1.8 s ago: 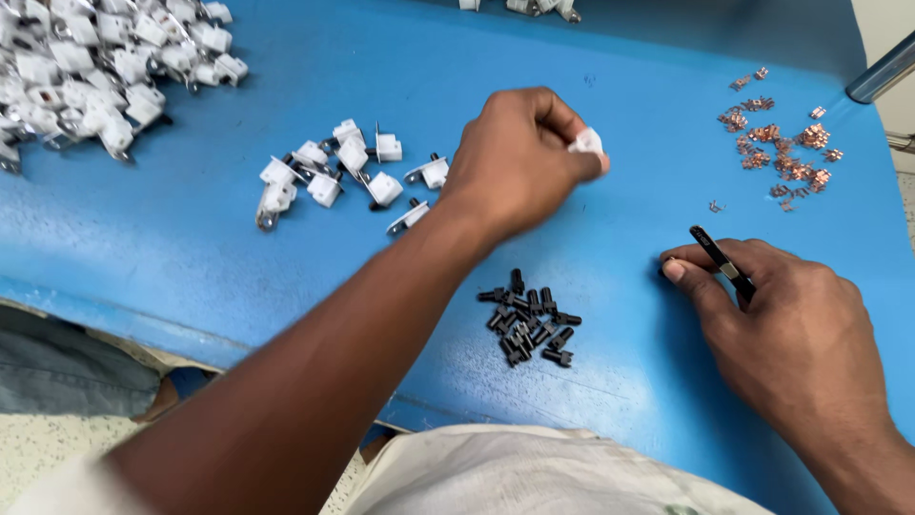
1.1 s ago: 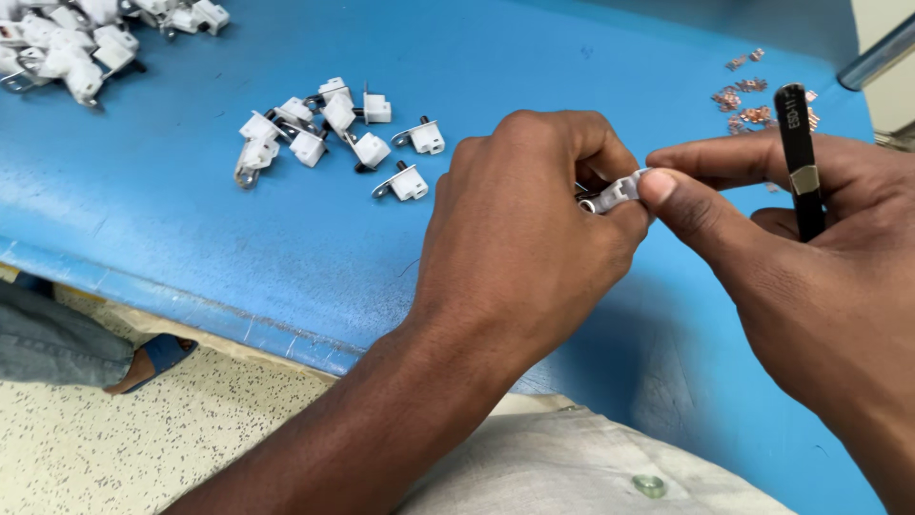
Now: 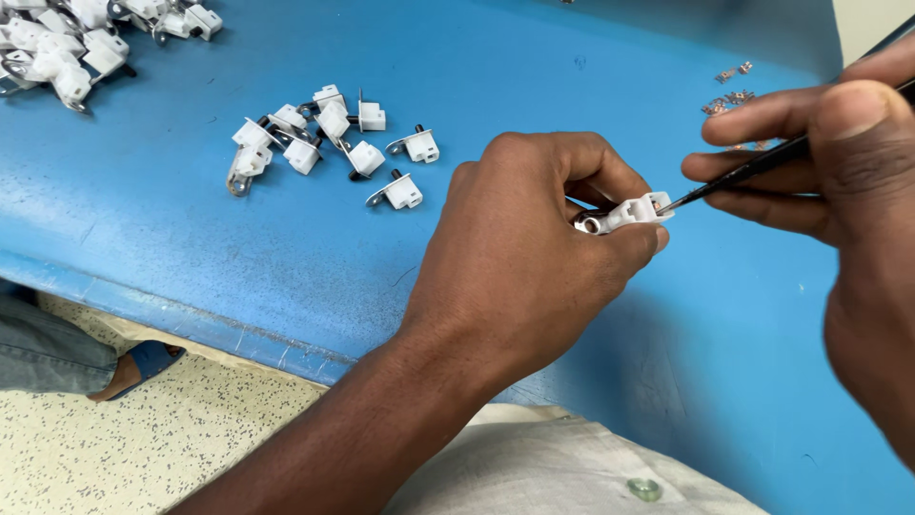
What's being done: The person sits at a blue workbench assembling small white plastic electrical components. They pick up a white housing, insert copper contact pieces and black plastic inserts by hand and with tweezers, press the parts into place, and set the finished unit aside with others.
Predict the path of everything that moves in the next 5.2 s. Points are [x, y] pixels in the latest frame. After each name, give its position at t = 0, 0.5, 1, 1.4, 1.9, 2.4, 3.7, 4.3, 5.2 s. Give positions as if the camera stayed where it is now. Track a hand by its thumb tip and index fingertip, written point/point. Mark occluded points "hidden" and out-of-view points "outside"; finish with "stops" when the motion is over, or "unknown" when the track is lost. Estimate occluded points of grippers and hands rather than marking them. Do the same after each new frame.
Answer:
black tweezers: [772, 157] [788, 160] [743, 207] [752, 196] [741, 198] [738, 194] [742, 172] [719, 233] [705, 218]
white switch housing: [633, 213] [449, 213] [415, 215] stops
black plastic insert: hidden hidden hidden hidden [560, 236] [608, 212] [632, 232] [625, 234] [616, 237]
left hand: [649, 238]/[640, 231] [468, 228]/[449, 221] [544, 313]/[544, 293] [550, 291]/[560, 293] [561, 249]/[579, 236] [587, 196]/[599, 206] [605, 202]/[600, 235] [624, 255]/[590, 278] [601, 224]/[594, 244]
right hand: [847, 85]/[771, 103] [754, 170]/[758, 186] [691, 237]/[712, 225] [696, 219]/[712, 209] [690, 224]/[705, 213] [682, 226]/[691, 224] [639, 207]/[644, 222] [647, 274]/[625, 286] [634, 240]/[631, 236]

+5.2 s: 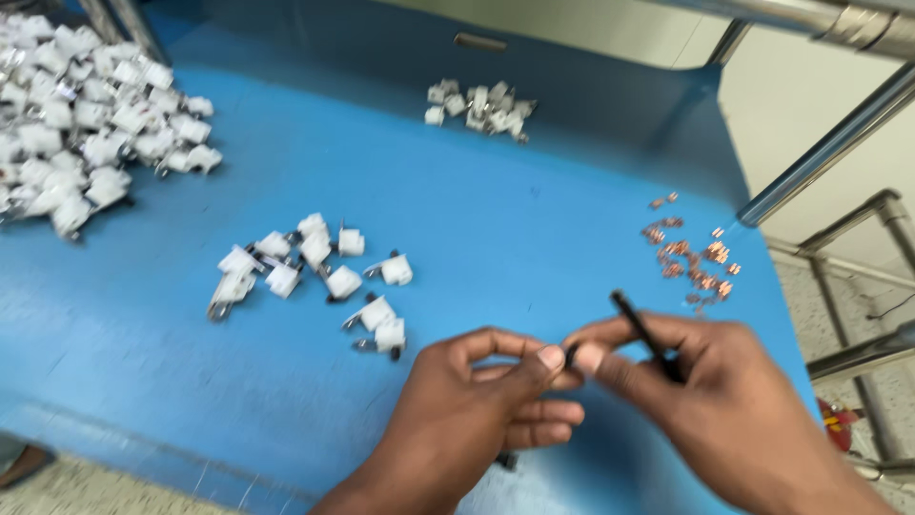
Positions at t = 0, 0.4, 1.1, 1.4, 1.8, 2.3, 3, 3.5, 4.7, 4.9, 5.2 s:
black tweezers: [648, 338] [663, 361] [660, 385] [658, 383] [716, 329] [721, 279] [743, 268] [710, 275] [736, 309] [723, 357] [735, 361]
white switch housing: [435, 114] [435, 114] [431, 112] [446, 131] [541, 280] [563, 320] [573, 331] [606, 361] [448, 285] [433, 277] [433, 277]
black plastic insert: [572, 356] [612, 354] [612, 358] [612, 356] [627, 333] [610, 327] [579, 315] [612, 343] hidden hidden hidden
left hand: [555, 350]/[552, 363] [487, 245]/[491, 241] [452, 117]/[424, 106] [462, 146]/[442, 119] [562, 289]/[544, 267] [583, 322]/[564, 316] [595, 340]/[568, 329] [635, 372]/[611, 363] [495, 338]/[493, 292] [526, 433]/[502, 387] [537, 428]/[514, 408]
right hand: [589, 359]/[586, 352] [621, 355]/[630, 349] [617, 365]/[619, 352] [616, 365]/[620, 352] [640, 330]/[642, 334] [599, 293]/[611, 289] [641, 315]/[647, 325] [804, 289]/[727, 265] [689, 316]/[714, 322] [678, 369]/[693, 359] [674, 357]/[685, 354]

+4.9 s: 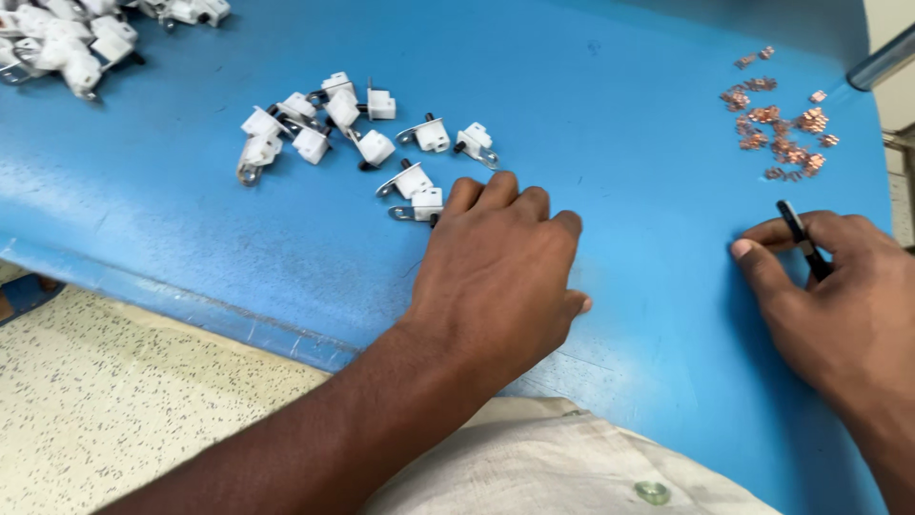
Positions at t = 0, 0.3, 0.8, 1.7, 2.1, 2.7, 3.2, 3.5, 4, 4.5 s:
black tweezers: [803, 240] [822, 241] [892, 165] [725, 229] [720, 279] [697, 288] [706, 270] [705, 262] [741, 234] [865, 196]
white switch housing: hidden hidden hidden hidden hidden hidden [596, 105] [599, 104] [626, 210] [647, 219]
black plastic insert: hidden hidden [686, 212] [649, 246] hidden hidden hidden hidden hidden [669, 194]
small copper contact: hidden [742, 231] [686, 190] hidden hidden hidden hidden hidden hidden hidden
left hand: [572, 309]/[547, 264] [586, 303]/[561, 284] [664, 203]/[670, 219] [604, 182]/[570, 196] [548, 22]/[532, 23] outside [605, 147]/[596, 96] [617, 133]/[602, 106] [647, 250]/[628, 210] [681, 264]/[657, 223]
right hand: [745, 253]/[765, 243] [745, 238]/[759, 236] [723, 213]/[757, 143] [666, 248]/[683, 225] [654, 258]/[660, 244] [651, 270]/[655, 257] [648, 256]/[654, 243] [646, 257]/[656, 238] [669, 240]/[687, 225] [686, 206]/[698, 188]

